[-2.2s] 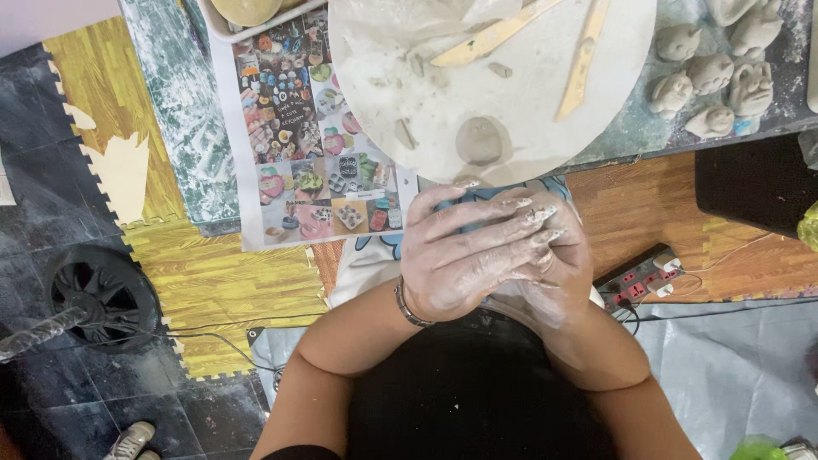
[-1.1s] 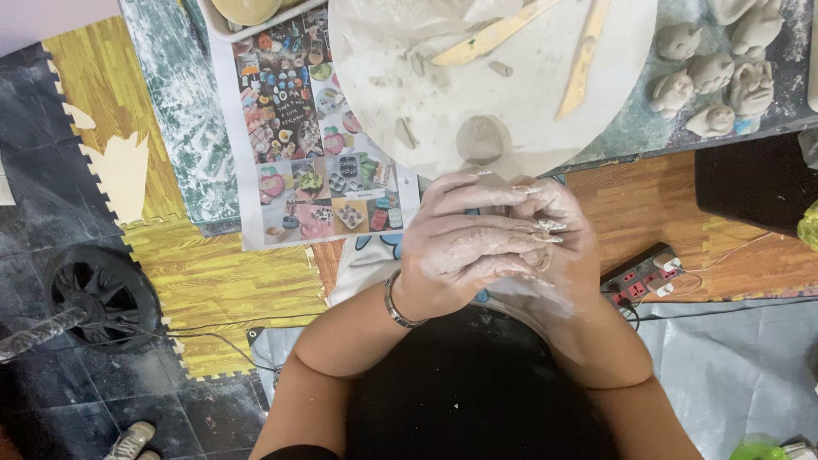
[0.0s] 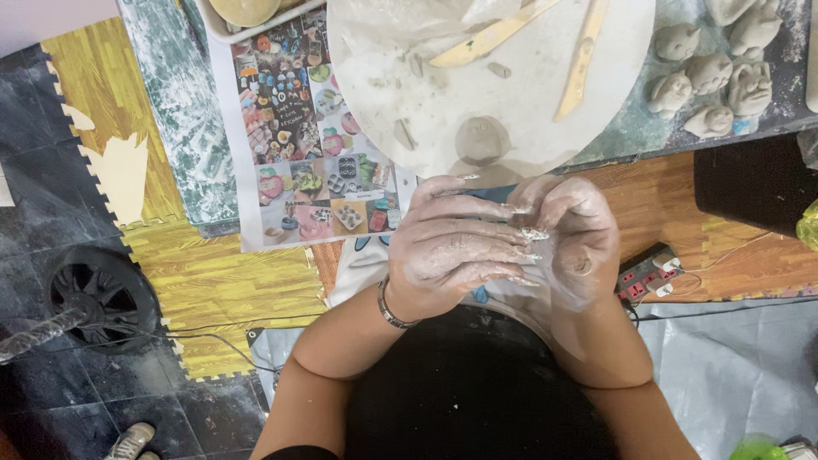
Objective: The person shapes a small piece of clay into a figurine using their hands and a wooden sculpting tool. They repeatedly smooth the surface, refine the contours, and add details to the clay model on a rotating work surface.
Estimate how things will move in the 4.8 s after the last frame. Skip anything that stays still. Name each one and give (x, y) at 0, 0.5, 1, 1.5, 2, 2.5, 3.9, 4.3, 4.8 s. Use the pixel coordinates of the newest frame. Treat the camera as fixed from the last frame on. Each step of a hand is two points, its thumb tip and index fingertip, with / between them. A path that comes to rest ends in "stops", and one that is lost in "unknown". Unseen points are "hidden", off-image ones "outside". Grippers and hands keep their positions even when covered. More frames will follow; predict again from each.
left hand: (518, 272)/(518, 255) (489, 244)/(505, 238) (523, 276)/(491, 230) (519, 265)/(494, 230) (469, 241)/(484, 204) (359, 198)/(394, 109) (316, 175)/(365, 92) (321, 169)/(377, 85) (328, 158)/(431, 81)
right hand: (575, 265)/(545, 228) (579, 273)/(569, 219) (550, 339)/(550, 235) (553, 345)/(564, 227) (508, 337)/(536, 211) (431, 346)/(447, 287) (423, 342)/(441, 284) (424, 337)/(444, 266) (461, 313)/(462, 206)

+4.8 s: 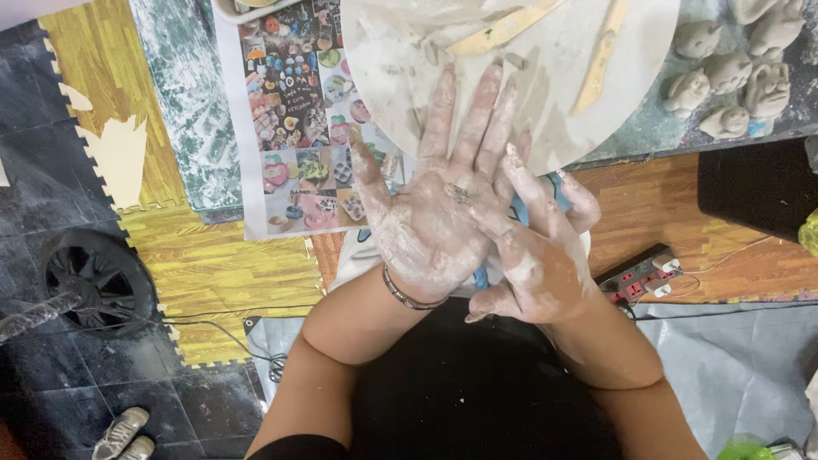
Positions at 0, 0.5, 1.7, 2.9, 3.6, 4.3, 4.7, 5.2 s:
rounded gray clay figurine: (497, 130) (497, 130) (497, 130) (497, 130) (491, 166) (491, 179) stops
left hand: (346, 143)/(452, 67) (342, 152)/(442, 71) (333, 155)/(426, 76) (348, 186)/(403, 93) (506, 228)/(481, 161) (500, 228)/(486, 178) stops
right hand: (476, 306)/(478, 198) (493, 324)/(539, 270) (552, 310)/(619, 192) (501, 235)/(507, 210) (497, 186)/(502, 160) (511, 223)/(510, 186) (504, 220)/(503, 184) (520, 232)/(523, 156)

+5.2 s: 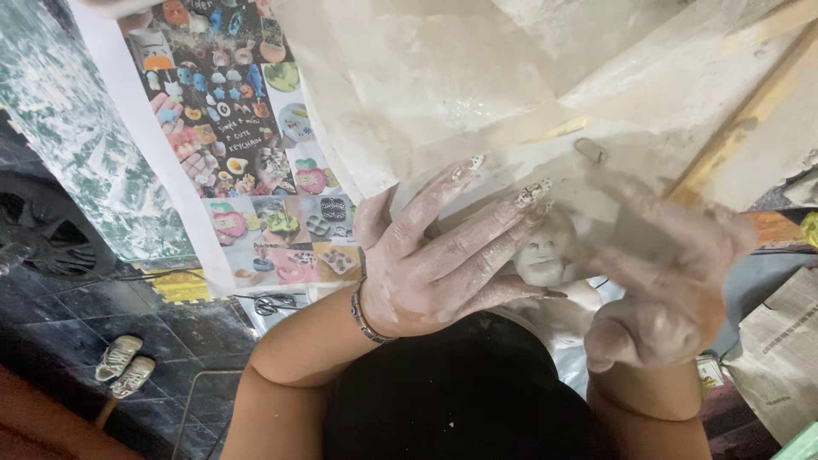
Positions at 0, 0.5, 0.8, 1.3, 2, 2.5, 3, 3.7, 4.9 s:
left hand: (535, 290)/(528, 218) (537, 295)/(529, 219) (532, 292)/(531, 215) (536, 281)/(528, 211) (533, 277)/(531, 217) (534, 279)/(534, 221) (543, 282)/(534, 206) (553, 280)/(528, 199) (550, 287)/(531, 198)
right hand: (575, 355)/(624, 287) (562, 344)/(664, 301) (588, 369)/(718, 318) (587, 369)/(744, 322) (554, 361)/(743, 320) (543, 391)/(559, 260) (579, 394)/(817, 395) (512, 366)/(531, 233) (516, 323)/(611, 182)

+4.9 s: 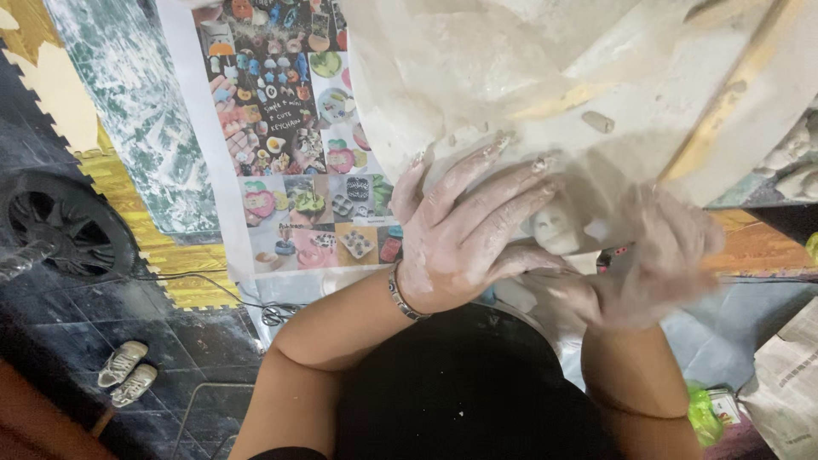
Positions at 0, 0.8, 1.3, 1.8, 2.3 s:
rounded gray clay figurine: (557, 226) (620, 248) (606, 289) (629, 267) outside
left hand: (561, 268)/(544, 187) (548, 292)/(563, 212) (554, 235)/(569, 172) (545, 219)/(568, 170) (519, 212)/(545, 155)
right hand: (532, 287)/(612, 166) (571, 266)/(640, 206) (549, 299)/(615, 225) (580, 276)/(665, 214) outside

